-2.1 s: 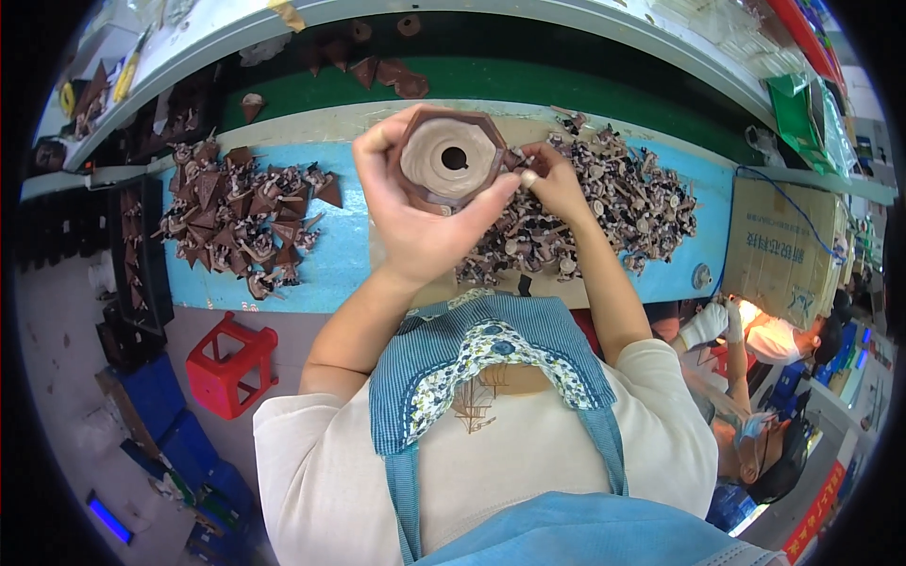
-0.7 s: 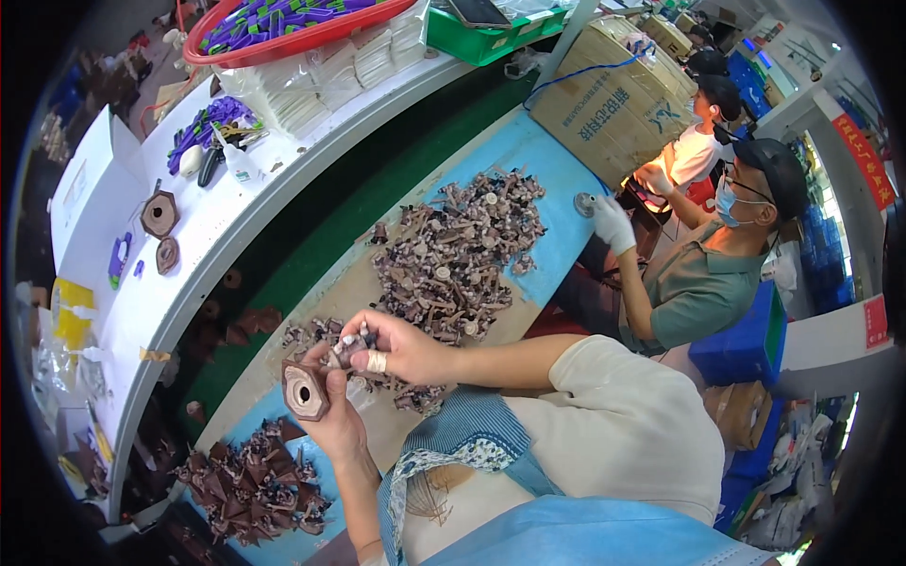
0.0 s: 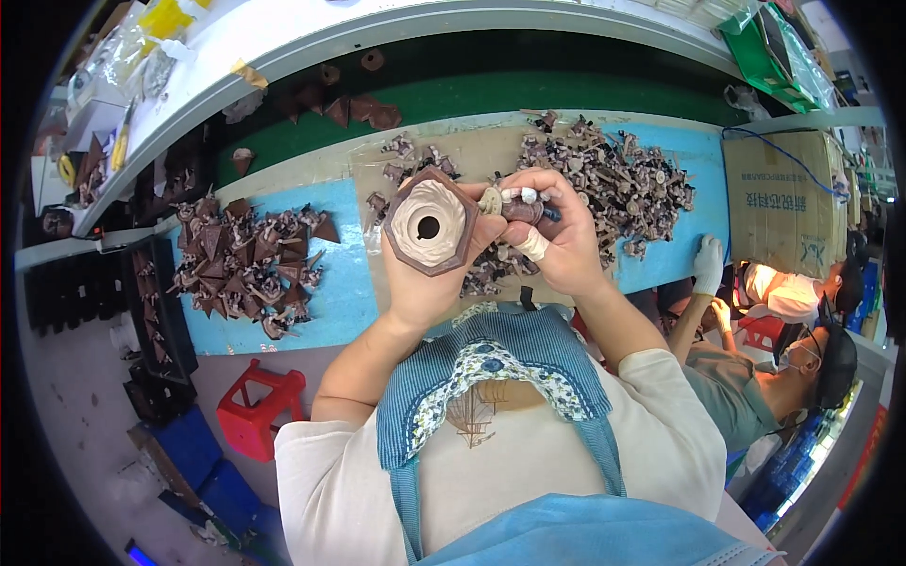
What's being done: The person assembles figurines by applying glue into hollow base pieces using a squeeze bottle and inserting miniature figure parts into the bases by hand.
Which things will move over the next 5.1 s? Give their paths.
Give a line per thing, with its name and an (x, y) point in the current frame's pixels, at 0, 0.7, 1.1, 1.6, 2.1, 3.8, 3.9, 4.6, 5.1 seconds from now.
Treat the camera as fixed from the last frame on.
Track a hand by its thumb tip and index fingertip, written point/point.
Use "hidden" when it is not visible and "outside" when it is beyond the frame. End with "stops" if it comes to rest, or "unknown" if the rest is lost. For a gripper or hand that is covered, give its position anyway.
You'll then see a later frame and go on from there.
brown hexagonal cone base: (429, 224) (495, 238) (510, 265) (492, 239) (403, 207) (276, 156) stops
brown hexagonal cone base: (382, 116) (382, 116) (382, 116) (382, 116) (382, 116) (426, 199) (447, 218) (463, 236) (398, 191)
miniature black-haired figure: (520, 205) (486, 254) (483, 286) (489, 220) (414, 190) (292, 145) stops
translucent glue squeeze bottle: hidden hidden hidden hidden hidden (546, 163) (549, 202) (543, 232) (544, 7)
left hand: (504, 231)/(472, 197) (524, 280)/(499, 194) (532, 303)/(520, 223) (526, 291)/(524, 201) (419, 234)/(389, 184) (437, 218)/(435, 164) (488, 260)/(460, 183) (507, 276)/(477, 199) (443, 223)/(391, 154)
right hand: (504, 231)/(511, 188) (529, 258)/(520, 229) (539, 293)/(530, 273) (526, 231)/(484, 188) (504, 200)/(452, 183) (542, 178)/(536, 129) (552, 224)/(539, 181) (552, 248)/(538, 215) outside

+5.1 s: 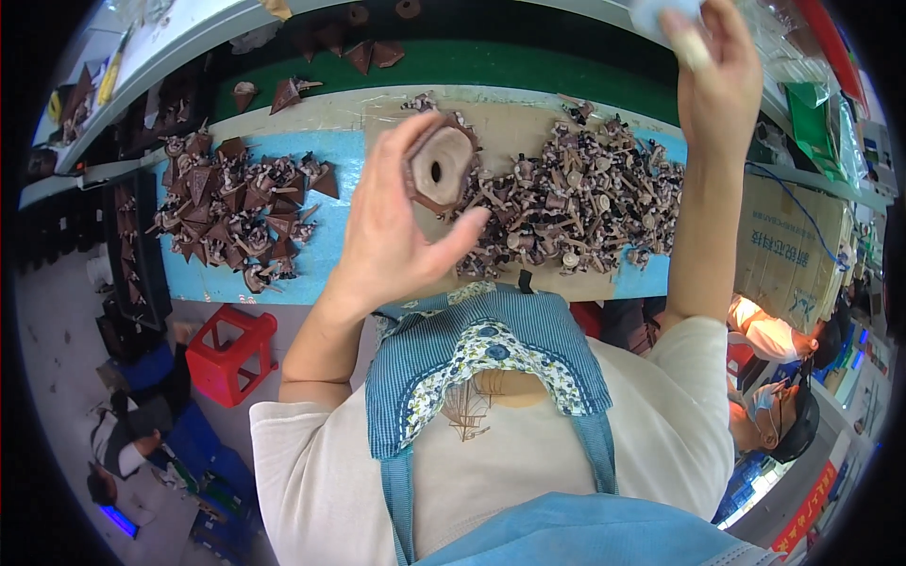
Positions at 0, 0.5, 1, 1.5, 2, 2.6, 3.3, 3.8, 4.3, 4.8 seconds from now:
brown hexagonal cone base: (440, 167) (355, 142) (384, 132) (423, 149) (468, 200) (529, 234) (532, 251) (476, 183) (423, 198) (380, 213)
brown hexagonal cone base: (360, 57) (360, 57) (360, 57) (360, 57) (360, 57) (360, 57) (360, 57) (360, 57) (360, 57) (394, 77)
miniature black-haired figure: hidden hidden (468, 138) (531, 154) (562, 231) (586, 279) (567, 292) (498, 174) (425, 185) (366, 197)
translucent glue squeeze bottle: (660, 14) hidden hidden hidden hidden hidden hidden hidden outside outside
left hand: (482, 213)/(440, 121) (412, 150)/(321, 111) (449, 130)/(353, 110) (480, 197)/(433, 115) (540, 236)/(501, 173) (551, 293)/(542, 191) (559, 317)/(566, 221) (495, 215)/(459, 147) (355, 75)/(326, 71) (392, 45)/(364, 66)
right hand: (682, 11)/outside (569, 29)/(591, 16) (460, 153)/(479, 144) (517, 181)/(534, 146) (535, 229)/(554, 205) (577, 268)/(585, 240) (568, 289)/(568, 266) (508, 198)/(521, 132) (564, 101)/(567, 80) (646, 18)/(668, 6)

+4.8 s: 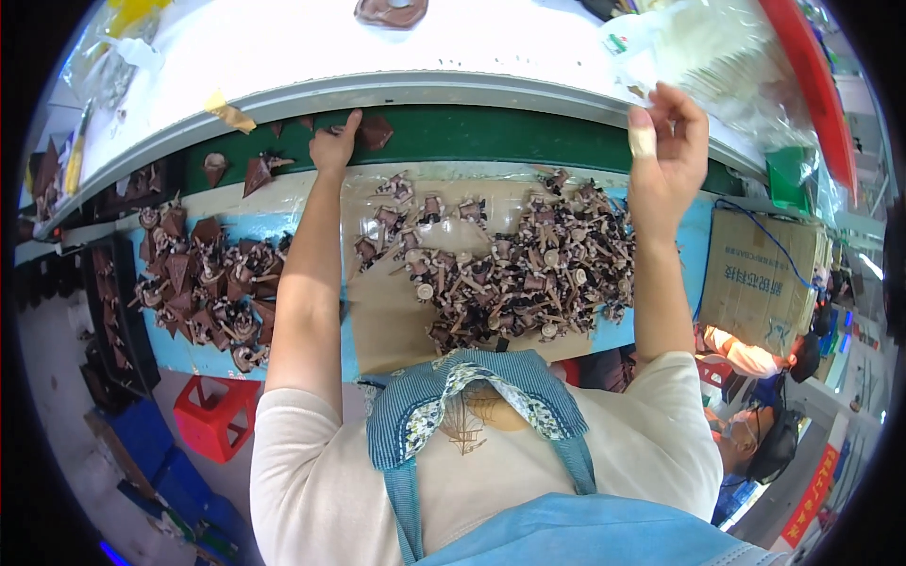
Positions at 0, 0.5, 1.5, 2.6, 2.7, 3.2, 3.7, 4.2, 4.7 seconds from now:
brown hexagonal cone base: (365, 303) (330, 313) stops
brown hexagonal cone base: (368, 170) (429, 241) (486, 382) (378, 267) (388, 269) (393, 275) (454, 342) (516, 388) (511, 388)
miniature black-haired figure: (363, 299) (318, 307) stops
miniature black-haired figure: (471, 211) (471, 211) (471, 211) (471, 211) (471, 211) (485, 201) (580, 263) (557, 374) (541, 388)
translucent glue squeeze bottle: (627, 38) (629, 60) (574, 419) hidden hidden (631, 50) stops
left hand: (364, 114)/(336, 134) (463, 252)/(426, 193) (530, 389)/(494, 307) (419, 275)/(338, 228) (434, 267)/(352, 236) (461, 251)/(357, 262) (482, 355)/(418, 259) (542, 382)/(526, 320) (545, 395)/(528, 325)
right hand: (631, 113)/(654, 96) (631, 63)/(646, 36) (573, 392)/(581, 383) (579, 126)/(613, 106) (516, 177)/(538, 153) (468, 211)/(481, 199) (566, 271)/(572, 231) (545, 381)/(559, 366) (532, 393)/(542, 390)

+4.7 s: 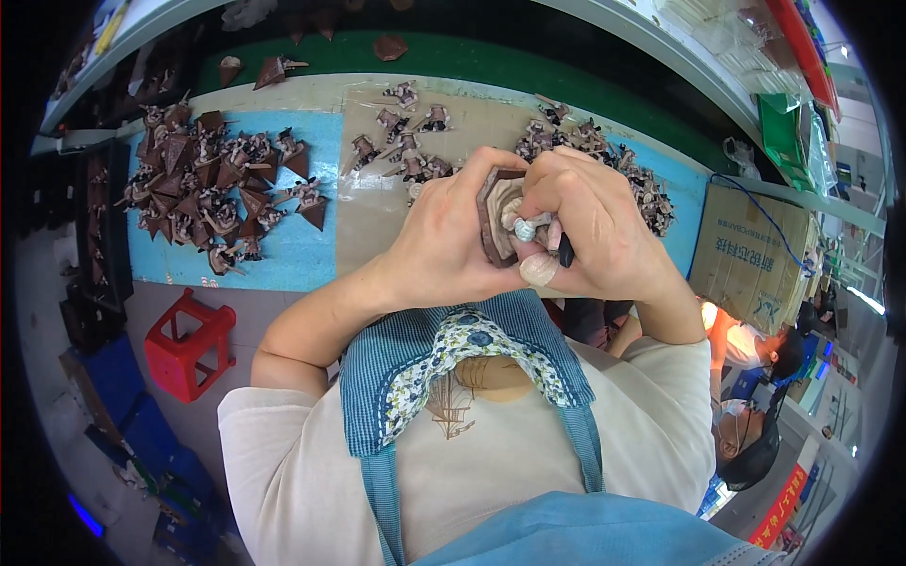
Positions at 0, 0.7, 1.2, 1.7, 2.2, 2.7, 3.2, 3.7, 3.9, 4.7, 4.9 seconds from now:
brown hexagonal cone base: (505, 218) (469, 165) (454, 165) (462, 174) (461, 208) (270, 185) stops
brown hexagonal cone base: (389, 47) (389, 47) (389, 47) (389, 47) (389, 47) (389, 47) (383, 49) (455, 139) (482, 179) (491, 225) (478, 208)
miniature black-haired figure: (538, 231) (514, 158) (505, 167) (511, 177) (498, 196) hidden hidden hidden hidden hidden hidden
translucent glue squeeze bottle: outside outside outside outside outside outside outside (601, 98) (603, 183) (591, 251) (613, 216)
left hand: (540, 262)/(524, 167) (507, 197)/(468, 120) (507, 203)/(445, 125) (517, 215)/(463, 126) (472, 249)/(478, 168) (355, 109)/(355, 65) (387, 41)/(366, 38) (451, 160)/(466, 117) (487, 235)/(493, 149) (515, 286)/(511, 186) (507, 263)/(491, 176)
right hand: (527, 245)/(541, 217) (526, 203)/(572, 160) (472, 270)/(489, 249) (550, 221)/(603, 166) (530, 202)/(489, 174) (547, 114)/(547, 114) outside (590, 113)/(603, 74) (582, 207)/(604, 159) (579, 268)/(598, 235) (590, 226)/(613, 193)

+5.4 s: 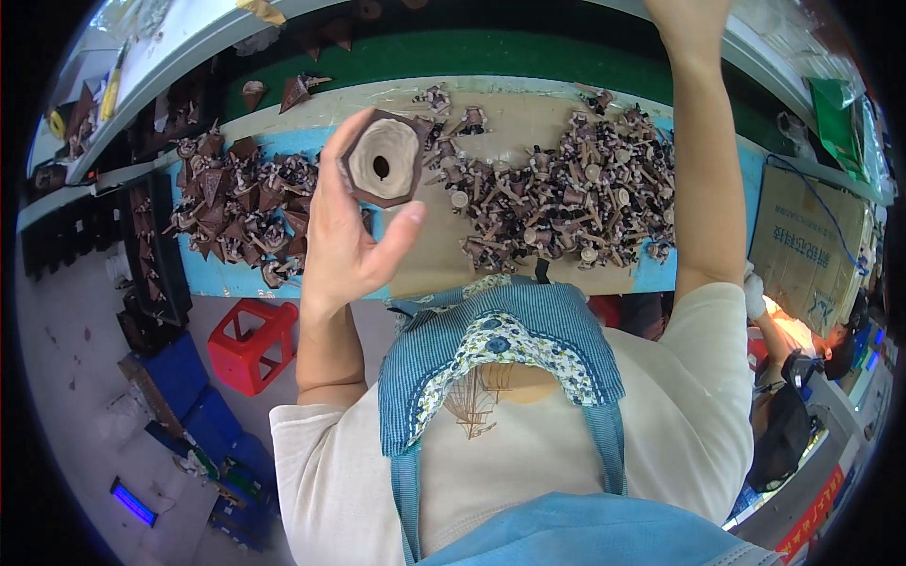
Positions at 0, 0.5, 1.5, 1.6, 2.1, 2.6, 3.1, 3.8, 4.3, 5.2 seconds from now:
brown hexagonal cone base: (382, 158) (375, 124) (439, 204) (448, 208) (467, 227) (516, 270) (525, 283) (509, 239) (316, 178) hidden
brown hexagonal cone base: (313, 47) (313, 47) (313, 47) (313, 47) (313, 47) (313, 47) (313, 47) (313, 47) (313, 47) (297, 74)
miniature black-haired figure: (473, 122) (473, 122) (552, 203) (553, 210) (576, 225) (548, 285) (552, 307) (524, 226) (339, 168) hidden
left hand: (420, 204)/(368, 118) (420, 137)/(349, 106) (505, 254)/(440, 143) (522, 267)/(467, 156) (533, 275)/(485, 184) (544, 304)/(536, 212) (550, 321)/(557, 235) (542, 280)/(525, 194) (329, 202)/(306, 159) (307, 72)/(291, 53)
right hand: outside (487, 97)/(507, 83) (538, 225)/(546, 184) (538, 234)/(546, 193) (555, 241)/(566, 202) (556, 292)/(551, 270) (538, 316)/(545, 286) (522, 213)/(486, 173) (499, 180)/(498, 117) outside

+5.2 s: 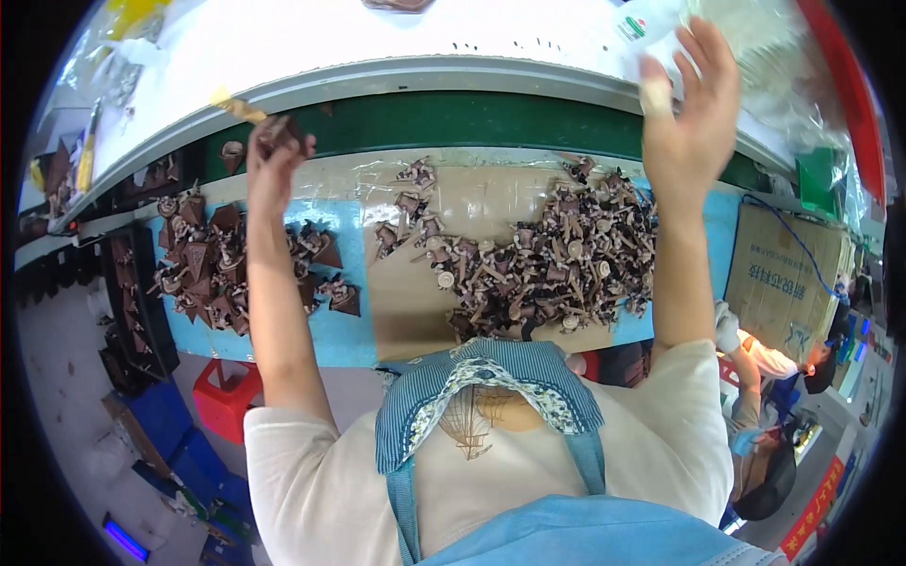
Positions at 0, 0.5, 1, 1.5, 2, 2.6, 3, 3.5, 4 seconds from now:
brown hexagonal cone base: (280, 137) (465, 368) (502, 429) (513, 432) (485, 388) (406, 299) (467, 296) (440, 370) (463, 403)
miniature black-haired figure: hidden hidden hidden hidden hidden hidden hidden (549, 226) (535, 340)
translucent glue squeeze bottle: (644, 24) (639, 307) (586, 472) (590, 480) (654, 325) hidden hidden hidden hidden
left hand: (291, 137)/(274, 112) (425, 339)/(472, 256) (512, 449)/(529, 355) (521, 454)/(541, 363) (512, 400)/(486, 315) (431, 282)/(370, 231) (494, 276)/(422, 263) (480, 331)/(384, 266) (522, 379)/(479, 321)
right hand: (656, 56)/(692, 27) (625, 302)/(640, 239) (585, 442)/(594, 432) (597, 446)/(598, 445) (644, 319)/(664, 260) (631, 81)/(670, 61) (526, 234)/(515, 210) (546, 233)/(543, 224) (528, 359)/(524, 327)

